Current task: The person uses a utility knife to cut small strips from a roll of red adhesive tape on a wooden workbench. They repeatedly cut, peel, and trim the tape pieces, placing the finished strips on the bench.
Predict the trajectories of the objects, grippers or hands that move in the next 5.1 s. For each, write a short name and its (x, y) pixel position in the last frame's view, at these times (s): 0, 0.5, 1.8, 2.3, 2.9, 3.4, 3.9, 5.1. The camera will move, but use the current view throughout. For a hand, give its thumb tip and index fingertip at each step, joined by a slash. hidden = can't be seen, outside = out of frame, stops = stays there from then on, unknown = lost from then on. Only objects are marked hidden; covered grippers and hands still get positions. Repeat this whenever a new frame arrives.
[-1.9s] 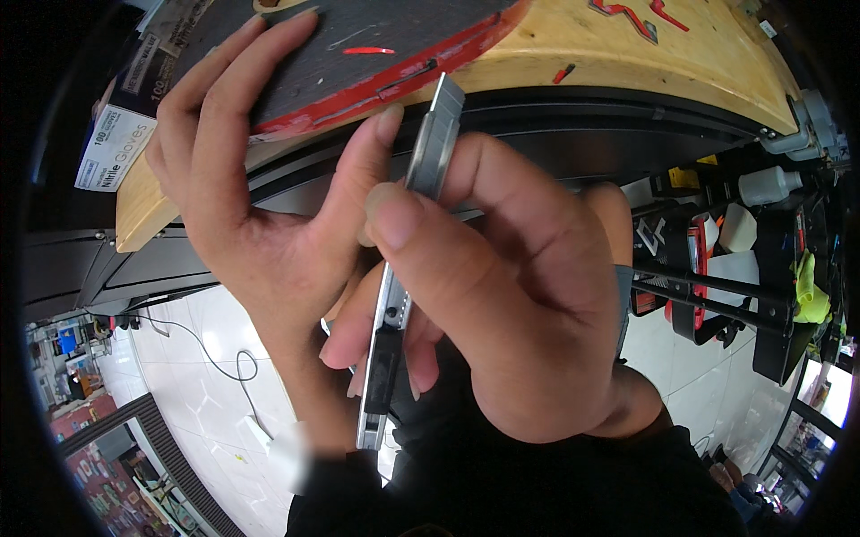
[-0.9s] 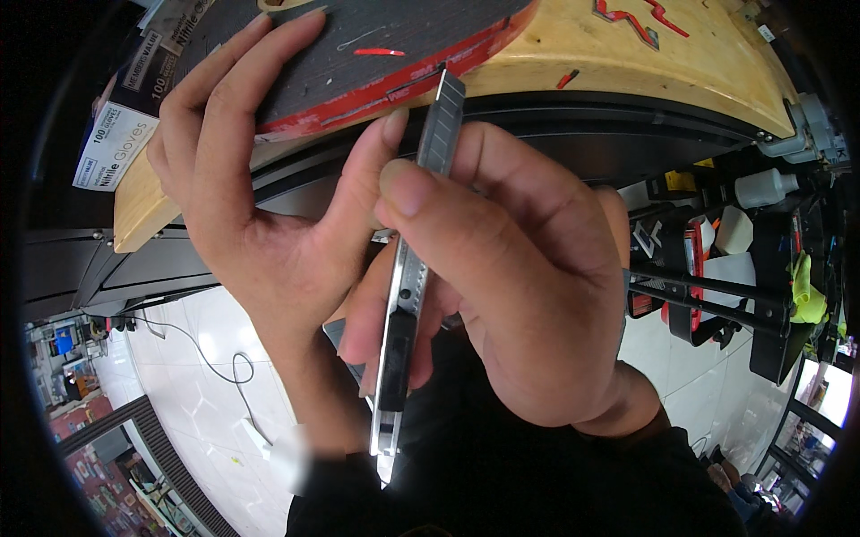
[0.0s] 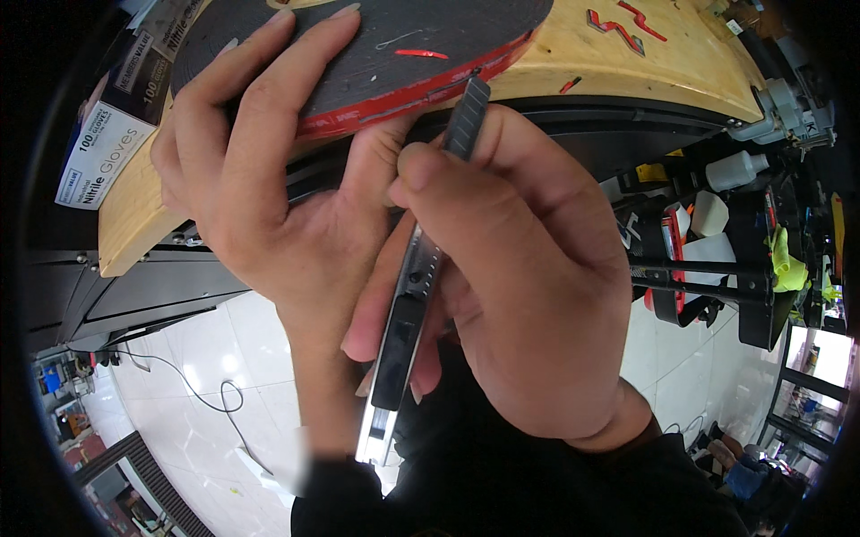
silver utility knife: (421, 268) (402, 271) (344, 285) (401, 281) (470, 237) (487, 180) (546, 211) (522, 106)
large roll of red adhesive tape: (365, 32) (365, 34) (354, 32) (359, 23) (372, 10) (370, 5) outside (357, 31)
left hand: (421, 114)/(371, 24) (420, 128)/(389, 32) (411, 105)/(368, 11) (406, 107)/(370, 21) (385, 115)/(353, 27) (395, 110)/(347, 28) (406, 121)/(354, 28) (417, 120)/(395, 16)
right hand: (433, 147)/(393, 167) (417, 140)/(377, 160) (382, 174)/(347, 159) (405, 193)/(381, 222) (476, 161)/(400, 203) (490, 154)/(434, 163) (548, 232)/(530, 159) (451, 96)/(496, 66)

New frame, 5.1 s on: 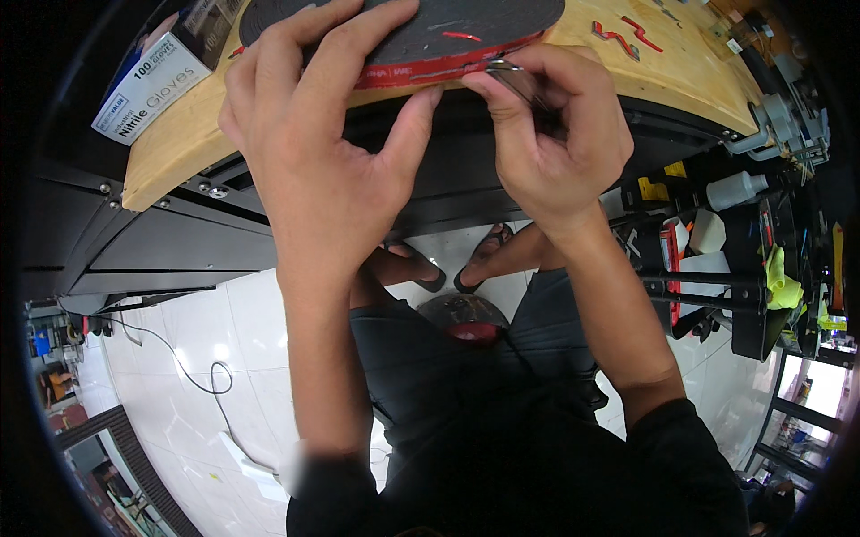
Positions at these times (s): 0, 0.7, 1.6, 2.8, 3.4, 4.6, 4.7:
silver utility knife: (529, 91) (575, 102) (558, 117) (579, 116) (568, 110) (587, 117) (590, 120)
large roll of red adhesive tape: (406, 16) (402, 12) (412, 4) (413, 3) outside stops
small red tape piece: hidden hidden hidden (485, 67) (477, 76) (481, 108) (483, 111)
left hand: (443, 95)/(438, 8) (405, 85)/(406, 10) (428, 103)/(404, 10) (424, 101)/outside (427, 99)/(451, 38) (428, 128)/(463, 114) (430, 131)/(465, 117)
right hand: (472, 80)/(510, 56) (500, 93)/(507, 85) (530, 110)/(477, 74) (535, 113)/(489, 94) (533, 82)/(499, 92) (508, 78)/(489, 98) (510, 88)/(487, 101)

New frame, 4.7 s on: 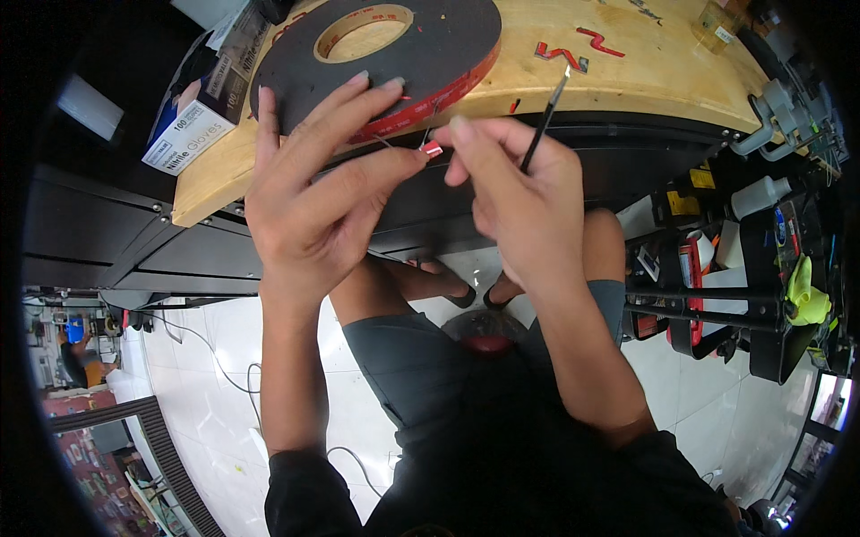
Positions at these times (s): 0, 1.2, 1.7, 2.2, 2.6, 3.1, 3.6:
silver utility knife: (536, 141) (530, 177) (523, 178) (516, 186) (517, 178) (525, 184) hidden
small red tape piece: (431, 149) (445, 179) (452, 188) (442, 186) (442, 188) (447, 197) hidden
thin red tape sliver: hidden hidden hidden hidden (395, 158) (377, 146) hidden
left hand: (392, 170)/(412, 157) (417, 190)/(421, 147) (429, 210)/(416, 145) (420, 186)/(410, 161) (383, 142)/(378, 136) (360, 129)/(371, 135) (364, 126)/(352, 103)
right hand: (451, 126)/(443, 138) (469, 167)/(453, 174) (472, 168)/(454, 179) (459, 177)/(455, 182) (465, 166)/(449, 176) (473, 173)/(455, 186) unknown

